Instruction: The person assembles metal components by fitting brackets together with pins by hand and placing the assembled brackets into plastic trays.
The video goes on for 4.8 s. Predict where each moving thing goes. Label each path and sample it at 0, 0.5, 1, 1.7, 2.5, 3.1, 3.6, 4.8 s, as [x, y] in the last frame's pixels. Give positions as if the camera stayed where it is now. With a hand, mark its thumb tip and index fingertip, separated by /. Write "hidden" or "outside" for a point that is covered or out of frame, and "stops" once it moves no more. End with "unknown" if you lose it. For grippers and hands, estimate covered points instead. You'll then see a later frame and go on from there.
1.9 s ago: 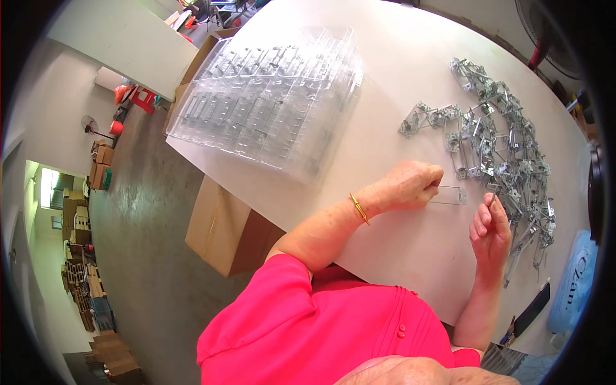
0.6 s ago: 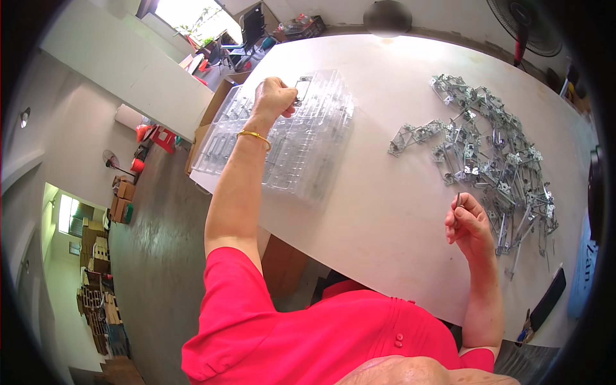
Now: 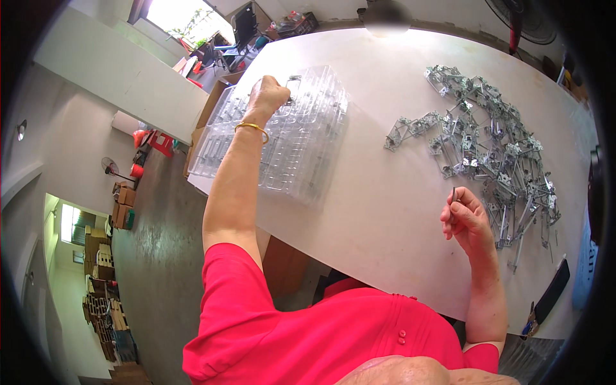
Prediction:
metal bracket frame: [398, 133] [398, 133] [398, 133] [398, 133] [401, 124] [406, 137] [442, 180] [446, 211]
thin metal pin: [452, 203] [452, 204] [454, 203] [438, 195] [435, 208] [438, 208] [465, 189] [477, 186]
left hand: [283, 94]/[281, 96] [287, 98]/[282, 103] [328, 89]/[322, 91] [438, 349]/[456, 331] [399, 127]/[389, 121] [403, 137]/[399, 139] [424, 182]/[423, 181] [434, 200]/[443, 210]
right hand: [457, 202]/[452, 199] [456, 203]/[452, 199] [458, 202]/[453, 199] [441, 198]/[437, 195] [441, 212]/[434, 208] [442, 213]/[436, 210] [469, 192]/[465, 191] [474, 191]/[474, 191]

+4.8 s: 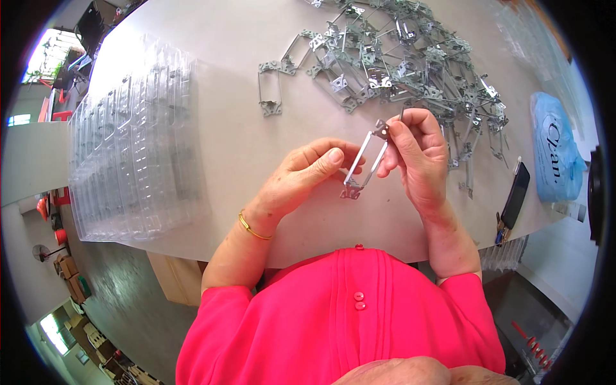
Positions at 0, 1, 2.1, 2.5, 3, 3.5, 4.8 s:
metal bracket frame: [366, 160] [348, 163] [354, 165] [361, 174] [343, 169] [343, 159] [355, 163]
thin metal pin: [401, 116] [374, 142] [364, 150] [374, 164] [400, 140] [375, 158] [378, 163]
left hand: [343, 153]/[361, 157] [345, 156]/[354, 162] [350, 177]/[345, 176] [349, 186]/[350, 182] [338, 152]/[345, 176] [337, 150]/[343, 167] [343, 171]/[343, 171]
right hand: [400, 125]/[398, 122] [376, 147]/[376, 142] [374, 149]/[364, 150] [370, 156]/[372, 168] [403, 123]/[398, 139] [376, 148]/[375, 164] [380, 142]/[372, 157]

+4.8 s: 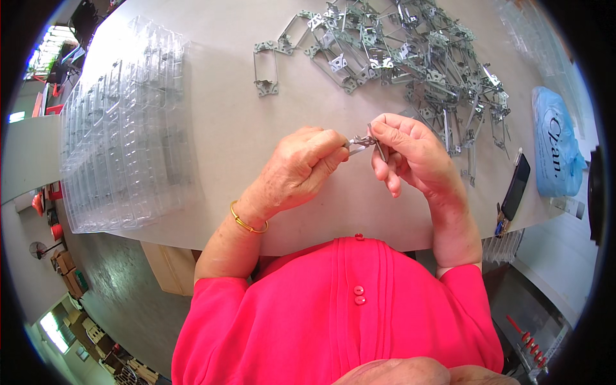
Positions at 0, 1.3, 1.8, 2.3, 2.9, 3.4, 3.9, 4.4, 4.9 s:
metal bracket frame: [354, 145] [350, 135] [347, 135] [342, 154] [350, 128] [340, 115] [324, 121] [332, 136] [337, 137]
thin metal pin: [378, 145] [361, 129] [365, 131] [379, 113] [395, 99] [391, 106] [362, 128] [372, 124] [368, 130]
left hand: [342, 154]/[341, 154] [343, 145]/[345, 151] [338, 141]/[341, 147] [338, 138]/[343, 159] [296, 103]/[332, 101] [317, 122]/[342, 98] [302, 127]/[335, 100] [319, 128]/[350, 130] [333, 136]/[352, 137]
right hand: [381, 124]/[373, 139] [369, 135]/[375, 137] [370, 136]/[375, 143] [384, 122]/[386, 119] [397, 112]/[398, 105] [394, 117]/[394, 115] [369, 136]/[370, 133] [386, 132]/[375, 142] [382, 135]/[372, 147]

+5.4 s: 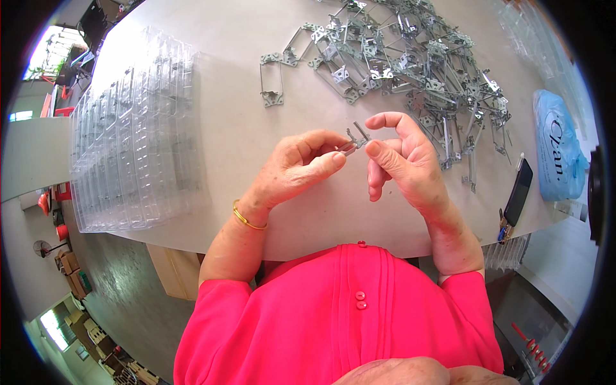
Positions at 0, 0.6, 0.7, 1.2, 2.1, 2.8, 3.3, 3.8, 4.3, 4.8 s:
metal bracket frame: [346, 148] [354, 166] [354, 167] [358, 179] [333, 145] [353, 174] [341, 165] [332, 151] [344, 147] [337, 139]
thin metal pin: [364, 134] [377, 159] [378, 158] [394, 136] [366, 140] [377, 161] [392, 135] [368, 136] [364, 137] [373, 136]
left hand: [342, 155]/[348, 146] [351, 176]/[355, 164] [351, 178]/[355, 165] [355, 188]/[358, 182] [326, 143]/[344, 145] [348, 178]/[354, 171] [340, 156]/[354, 167] [328, 139]/[352, 151] [341, 155]/[352, 146] [339, 155]/[338, 126]
right hand: [374, 142]/[369, 133] [377, 141]/[373, 154] [378, 139]/[374, 152] [399, 115]/[392, 127] [373, 143]/[366, 144] [375, 138]/[373, 154] [398, 118]/[395, 123] [380, 141]/[386, 140] [374, 143]/[370, 151] [382, 141]/[386, 152]

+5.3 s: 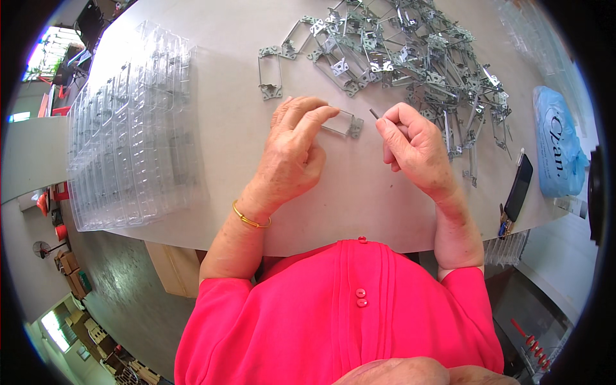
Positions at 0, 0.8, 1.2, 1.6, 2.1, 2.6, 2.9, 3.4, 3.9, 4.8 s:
metal bracket frame: [337, 122] [324, 116] [347, 131] [352, 134] [225, 133] [114, 171] [126, 159] [135, 160] [135, 163] hidden
thin metal pin: [375, 116] [374, 116] [373, 114] [388, 98] [388, 97] [381, 99] [381, 99] [379, 99] [378, 99] [371, 104]
left hand: [323, 142]/[337, 111] [334, 136]/[334, 129] [346, 153]/[340, 151] [348, 152]/[343, 150] [218, 170]/[222, 166] [117, 189]/[114, 187] [127, 184]/[126, 182] [137, 184]/[134, 179] [138, 189]/[130, 179] [269, 92]/[270, 81]
right hand: [383, 124]/[387, 136] [379, 120]/[384, 131] [379, 119]/[383, 128] [391, 103]/[391, 113] [394, 101]/[391, 112] [386, 104]/[385, 115] unknown

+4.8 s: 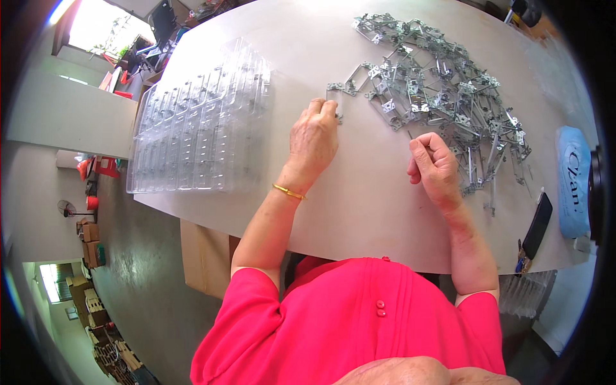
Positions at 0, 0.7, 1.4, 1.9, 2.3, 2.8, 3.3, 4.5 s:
metal bracket frame: [334, 102] [387, 157] [390, 168] [387, 167] [382, 162] [382, 163] [382, 163] [385, 174]
thin metal pin: [411, 137] [417, 135] [415, 140] [413, 142] [411, 146] [406, 150] [405, 153] [429, 148]
left hand: [334, 117]/[336, 108] [369, 164]/[371, 161] [368, 175]/[374, 171] [370, 160]/[376, 173] [366, 159]/[370, 172] [366, 163]/[371, 175] [369, 169]/[374, 177] [368, 177]/[371, 186]
right hand: [414, 142]/[414, 150] [420, 141]/[417, 148] [419, 146]/[415, 152] [414, 150]/[411, 152] [417, 150]/[412, 140] [412, 156]/[402, 144] [411, 157]/[399, 146] [433, 136]/[428, 143]

